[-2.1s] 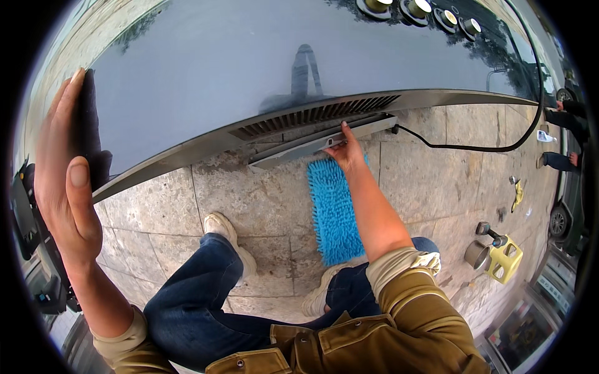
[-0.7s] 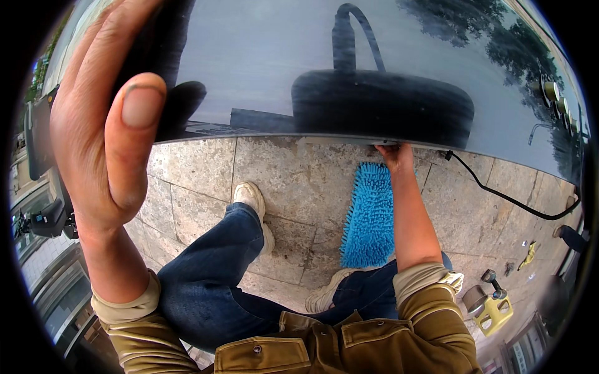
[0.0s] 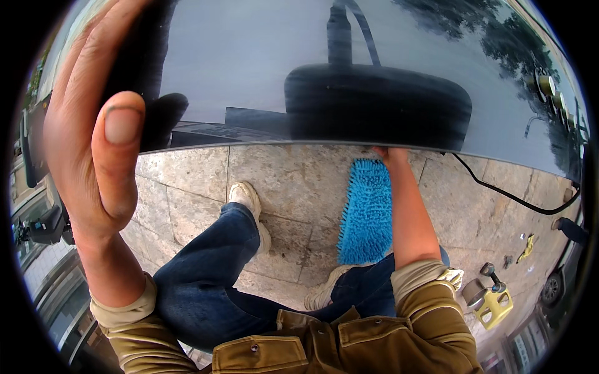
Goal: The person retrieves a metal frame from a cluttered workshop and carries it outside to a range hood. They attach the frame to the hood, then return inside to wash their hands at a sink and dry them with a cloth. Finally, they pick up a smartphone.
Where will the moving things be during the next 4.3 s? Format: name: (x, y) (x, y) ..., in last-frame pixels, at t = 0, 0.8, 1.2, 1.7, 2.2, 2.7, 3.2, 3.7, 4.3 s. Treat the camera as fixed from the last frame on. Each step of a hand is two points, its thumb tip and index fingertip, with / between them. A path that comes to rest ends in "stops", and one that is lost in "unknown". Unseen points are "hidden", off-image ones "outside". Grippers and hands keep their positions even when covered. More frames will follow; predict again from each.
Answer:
blue chenille mop pad: (366, 212) (366, 212) (366, 212) (366, 212) (366, 212) (366, 212) (366, 212) (373, 212) (469, 360)
left hand: (120, 128)/(138, 10) (125, 103)/(144, 5) (104, 111)/(131, 11) (151, 80)/outside (107, 100)/(134, 6) (354, 188)/(376, 167) (315, 179)/(316, 164) (354, 188)/(348, 191) (502, 357)/(512, 336)
right hand: (390, 124)/(383, 125) (416, 134)/(442, 129) (401, 144)/(419, 148) (413, 140)/(438, 132) (403, 268)/(414, 256) (366, 321)/(380, 309) (350, 333)/(357, 322) (349, 329)/(350, 321) (371, 318)/(368, 309)

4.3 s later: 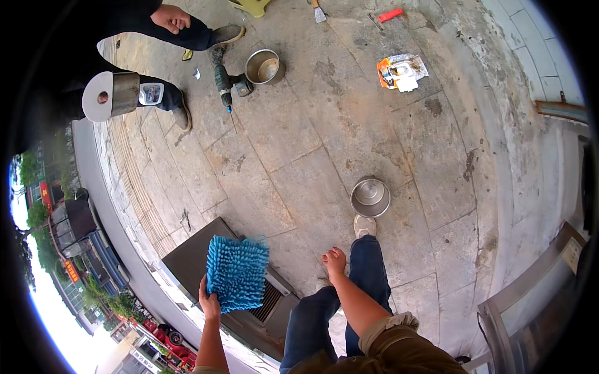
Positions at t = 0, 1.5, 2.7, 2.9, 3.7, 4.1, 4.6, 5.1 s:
blue chenille mop pad: (237, 272) (317, 103) (375, 27) (375, 30) (410, 45) (419, 51) (424, 62) (427, 57)
stainless steel pot: (371, 196) (386, 99) (415, 44) (413, 47) (443, 72) (449, 82) (448, 92) (456, 88)
wooden-handled putty knife: (317, 9) (317, 9) (308, 14) (325, 14) (386, 55) (404, 60) (378, 60) (458, 17)
red-handled scraper: (387, 16) (387, 16) (387, 16) (387, 16) (394, 52) (414, 59) (401, 81) (483, 28)
orange and white wet wipes pack: (402, 72) (402, 72) (402, 72) (402, 72) (402, 72) (402, 72) (399, 86) (478, 33)
left hand: (214, 295)/(207, 276) (353, 155)/(352, 151) (311, 4)/(302, 6) (331, 7)/(326, 8) (389, 54)/(388, 49) (409, 58)/(409, 54) (395, 76)/(397, 76) (473, 22)/(475, 23)
right hand: (327, 251)/(330, 247) (375, 138)/(370, 141) (408, 62)/(402, 67) (403, 63)/(400, 69) (429, 83)/(424, 91) (433, 89)/(426, 96) (434, 98)/(426, 107) (437, 98)/(431, 97)

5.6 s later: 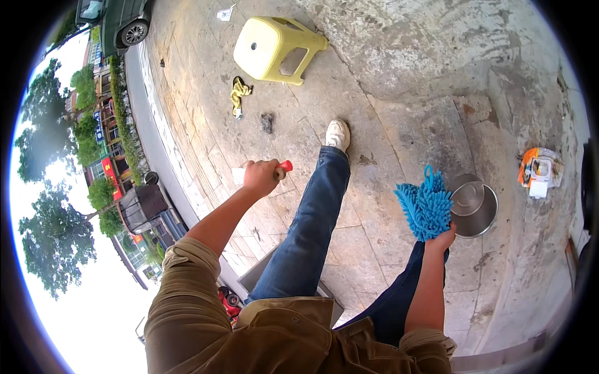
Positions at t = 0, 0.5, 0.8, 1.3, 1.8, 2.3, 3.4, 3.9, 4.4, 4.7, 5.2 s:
blue chenille mop pad: (424, 206) (336, 201) (245, 156) (234, 127) (226, 126) (222, 126) (279, 26) (294, 31) (264, 33) (271, 36) (247, 62)
stainless steel pot: (470, 206) (370, 144) (247, 104) (235, 88) (236, 89) (236, 90) outside outside (264, 8) (276, 15) (281, 25)
wooden-handled putty knife: (257, 174) (239, 212) (227, 176) (247, 137) (247, 131) (258, 144) (240, 93) (243, 88) (211, 85) (194, 78) (215, 29)
red-handled scraper: (285, 166) (241, 194) (229, 158) (254, 123) (255, 118) (268, 131) (247, 84) (251, 78) (219, 79) (203, 68) hidden
steel wool scrubber: (268, 122) (268, 122) (268, 122) (268, 122) (268, 122) (270, 138) (243, 106) (246, 101) (214, 89) (201, 85) (226, 35)
yellow rag with dark trim: (240, 94) (240, 94) (240, 94) (240, 94) (240, 94) (240, 94) (250, 85) (253, 83) (224, 78) (213, 70) (233, 26)
yellow plastic stool: (276, 50) (276, 50) (276, 50) (276, 50) (276, 50) (276, 50) (276, 50) (276, 52) (257, 55) (262, 62) (263, 69)
left hand: (278, 171)/(276, 171) (245, 205)/(243, 201) (231, 166)/(232, 162) (253, 129)/(254, 122) (253, 123)/(254, 121) (266, 135)/(267, 133) (242, 92)/(250, 78) (245, 88)/(254, 78) (216, 84)/(226, 72) (201, 75)/(208, 64) (221, 25)/(224, 14)
right hand: (448, 222)/(443, 215) (364, 183)/(362, 186) (245, 132)/(249, 136) (232, 107)/(239, 107) (224, 104)/(236, 105) (222, 105)/(234, 106) outside (295, 4)/(295, 13) (265, 11)/(268, 19) (277, 15)/(278, 22) (260, 34)/(281, 39)

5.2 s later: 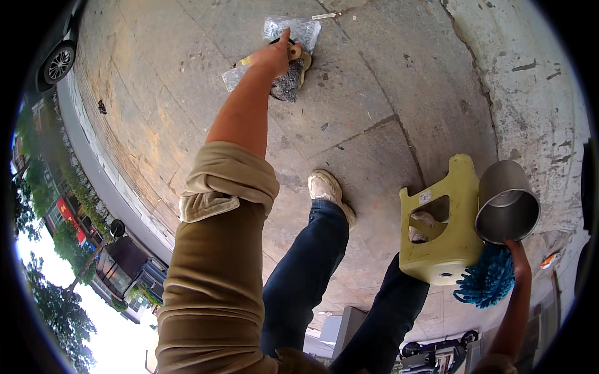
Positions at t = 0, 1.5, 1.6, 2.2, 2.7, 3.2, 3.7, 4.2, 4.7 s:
wooden-handled putty knife: (257, 67) (102, 287) (67, 264) hidden hidden hidden hidden hidden hidden
red-handled scraper: hidden (100, 279) (64, 252) hidden hidden hidden hidden hidden hidden
steel wool scrubber: (286, 84) (87, 339) hidden hidden hidden hidden hidden hidden hidden
yellow rag with dark trim: (299, 62) (123, 279) (87, 252) hidden hidden hidden hidden hidden hidden
small clear plastic bag: (292, 31) (96, 269) (65, 246) hidden hidden hidden hidden hidden hidden
left hand: (278, 59)/(285, 29) (106, 291)/(103, 284) (70, 272)/(67, 261) unknown

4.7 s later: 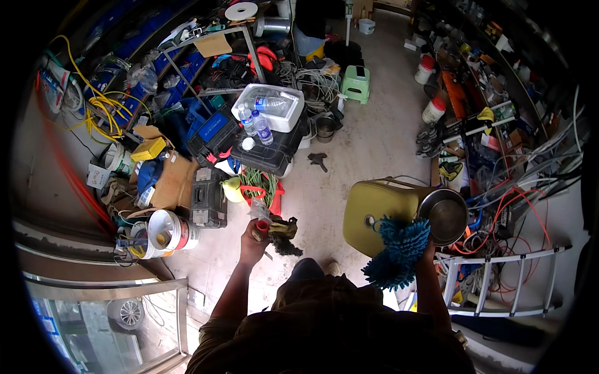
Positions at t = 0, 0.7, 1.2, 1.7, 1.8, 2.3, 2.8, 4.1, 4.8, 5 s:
blue chenille mop pad: (397, 252) (419, 159) (422, 97) (399, 61) (396, 57) (393, 51) (390, 48) (403, 44) (378, 45) (369, 46)
stainless steel pot: (443, 216) (450, 120) (436, 63) (406, 31) (404, 28) (399, 24) (394, 19) (397, 22) (372, 19) (364, 19)
wooden-handled putty knife: (256, 234) (315, 93) (323, 64) (308, 5) outside outside hidden hidden hidden hidden
red-handled scraper: (262, 225) (321, 89) (325, 61) (317, 3) outside outside hidden hidden hidden hidden
steel wool scrubber: (286, 248) (335, 104) (344, 68) (320, 9) outside hidden hidden hidden hidden hidden
yellow rag with dark trim: (283, 228) (335, 94) (337, 61) (323, 5) outside (253, 1) hidden hidden hidden hidden
yellow plastic stool: (382, 215) (400, 141) (401, 96) (380, 65) (377, 62) (375, 60) (374, 56) (342, 65) (324, 63) (324, 63)
small clear plastic bag: (259, 210) (318, 81) (320, 56) outside outside outside outside hidden hidden hidden
left hand: (270, 239)/(265, 224) (324, 98)/(319, 86) (332, 65)/(324, 59) (314, 7)/outside outside outside outside (329, 42)/(332, 43) (367, 31)/(363, 34) (367, 26)/(364, 29)
right hand: (418, 228)/(417, 223) (428, 133)/(429, 125) (429, 71)/(421, 71) (401, 37)/(394, 39) (397, 35)/(391, 37) (390, 32)/(385, 34) (380, 28)/(375, 30) (400, 26)/(396, 28) (376, 23)/(371, 24) (368, 23)/(363, 25)

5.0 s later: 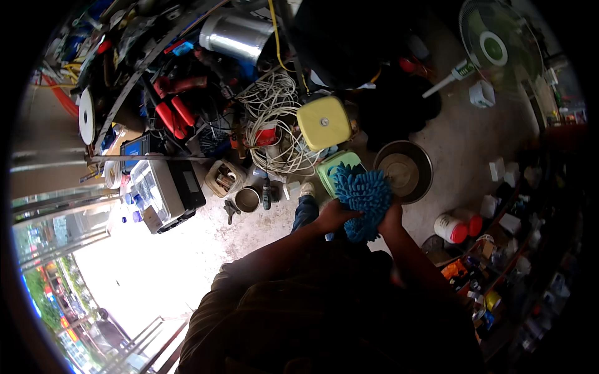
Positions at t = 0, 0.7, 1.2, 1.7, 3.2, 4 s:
blue chenille mop pad: (362, 199) (213, 69) (211, 71) (211, 71) (211, 71) hidden
stainless steel pot: (403, 172) (375, 157) (337, 171) (277, 194) hidden hidden
left hand: (356, 215)/(355, 203) (196, 66)/(197, 65) (316, 193)/(315, 186) (275, 210)/(275, 212) (372, 167)/(371, 169) (495, 120)/(491, 120)
right hand: (392, 189)/(379, 184) (374, 182)/(362, 184) (342, 193)/(335, 200) (289, 200)/(293, 210) (465, 252)/(459, 249) (508, 226)/(506, 226)

